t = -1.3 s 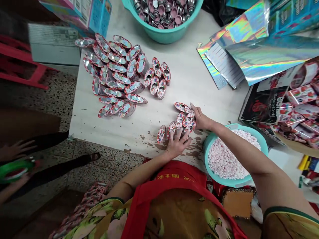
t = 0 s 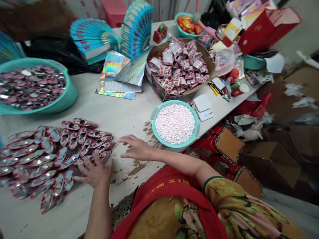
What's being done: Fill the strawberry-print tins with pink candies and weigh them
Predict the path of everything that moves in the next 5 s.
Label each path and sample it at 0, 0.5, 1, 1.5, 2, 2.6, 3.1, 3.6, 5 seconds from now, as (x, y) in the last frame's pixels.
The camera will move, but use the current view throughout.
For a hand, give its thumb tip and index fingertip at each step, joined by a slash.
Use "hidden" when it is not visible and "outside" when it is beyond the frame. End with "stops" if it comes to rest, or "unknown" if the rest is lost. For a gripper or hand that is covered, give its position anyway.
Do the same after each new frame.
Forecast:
second bunch of strawberry-print tins: (98, 147) (107, 145) stops
strawberry-print tin: hidden (194, 106) (194, 103) (210, 114) (206, 122) (191, 122) (192, 117) (193, 115) (209, 98)
left hand: (113, 156)/(98, 150) (189, 135)/(186, 125) (177, 119)/(174, 117) (177, 113)/(176, 117) unknown
right hand: (121, 155)/(117, 141) (206, 120)/(206, 116) (192, 108)/(192, 105) (209, 118)/(207, 113) (201, 126)/(198, 121) (186, 126)/(184, 120) (187, 122)/(185, 116) (189, 120)/(187, 115) (206, 96)/(208, 93)

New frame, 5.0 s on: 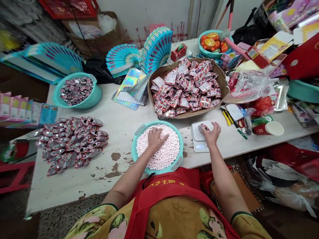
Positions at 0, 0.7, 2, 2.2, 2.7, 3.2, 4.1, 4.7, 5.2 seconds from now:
strawberry-print tin: hidden (189, 109) (160, 142) (160, 142) (161, 143) (165, 146) (198, 159) (207, 161) (214, 165)
left hand: (166, 135)/(163, 130) (155, 134)/(155, 134) (150, 125)/(151, 134) (150, 124)/(152, 134) (150, 124)/(155, 135) (154, 126)/(157, 141) (156, 130)/(155, 133) (189, 133)/(190, 134) (203, 129)/(207, 130)
right hand: (202, 125)/(208, 122) (187, 111)/(192, 106) (155, 146)/(157, 140) (155, 145)/(158, 139) (155, 147)/(158, 140) (158, 149)/(160, 142) (192, 160)/(197, 153) (202, 160)/(206, 156) (211, 163)/(214, 160)

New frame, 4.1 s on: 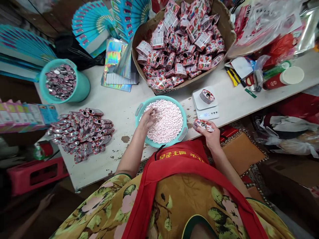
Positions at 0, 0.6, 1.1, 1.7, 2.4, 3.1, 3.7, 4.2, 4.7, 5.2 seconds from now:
strawberry-print tin: (207, 96) (207, 96) (207, 96) (207, 96) (207, 96) (209, 99) (173, 91) (125, 121) stops
strawberry-print tin: (203, 125) (212, 127) (220, 129) (222, 135) (220, 129) (215, 127) (207, 116) (197, 114) (184, 117) (170, 121)
left hand: (156, 106)/(156, 110) (191, 103)/(193, 103) (206, 96)/(211, 96) (195, 98)/(196, 98) (167, 112)/(167, 112) (209, 97)/(210, 97) (174, 95)/(170, 87) (127, 119)/(123, 119) (168, 114)/(166, 115) (155, 101)/(160, 112)
right hand: (197, 128)/(202, 121) (208, 127)/(211, 122) (217, 128)/(220, 125) (217, 133)/(222, 129) (216, 127)/(221, 124) (211, 125)/(215, 122) (202, 119)/(207, 111) (191, 117)/(196, 110) (178, 120)/(182, 113) (166, 125)/(166, 117)

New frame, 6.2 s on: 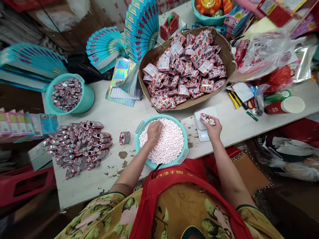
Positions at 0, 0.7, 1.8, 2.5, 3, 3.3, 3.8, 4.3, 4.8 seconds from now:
strawberry-print tin: hidden (206, 116) (206, 116) (206, 116) (206, 116) (206, 116) (206, 116) (208, 116) (172, 136)
strawberry-print tin: hidden (159, 98) (165, 139) (164, 138) (164, 140) (167, 141) (176, 143) (195, 127) (207, 117)
left hand: (162, 124)/(162, 125) (168, 130)/(166, 130) (156, 125)/(156, 131) (152, 121)/(158, 129) (154, 124)/(158, 127) (156, 127)/(161, 129) (168, 123)/(170, 128) (207, 120)/(211, 116) (169, 122)/(172, 128)

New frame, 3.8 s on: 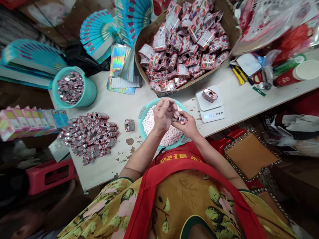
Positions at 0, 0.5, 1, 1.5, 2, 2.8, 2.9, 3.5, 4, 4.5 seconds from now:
strawberry-print tin: (209, 96) (212, 94) (175, 116) (179, 119) (181, 126) (211, 130) (214, 126) (212, 95) stops
strawberry-print tin: (179, 119) (198, 105) (210, 96) (210, 96) (210, 96) (210, 96) (212, 96) (190, 107) (191, 122) (195, 129)
left hand: (169, 96)/(172, 102) (211, 98)/(214, 94) (171, 101)/(174, 108) (177, 112)/(177, 114) (175, 112)/(175, 114) (190, 108)/(191, 105) (203, 103)/(207, 97) (191, 101)/(190, 101) (190, 116)/(190, 117) (183, 115)/(184, 115)

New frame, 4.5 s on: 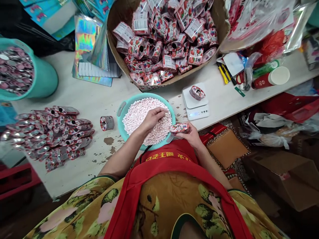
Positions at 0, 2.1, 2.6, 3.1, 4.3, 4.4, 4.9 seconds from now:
strawberry-print tin: (197, 93) (202, 97) (293, 202) (220, 130) (197, 95) stops
strawberry-print tin: (180, 128) hidden hidden (103, 135) stops
right hand: (177, 135)/(181, 126) (198, 99)/(205, 99) (300, 198)/(292, 199) (217, 131)/(225, 128) (208, 162)/(208, 162) (211, 160)/(208, 160) (221, 156)/(211, 147)

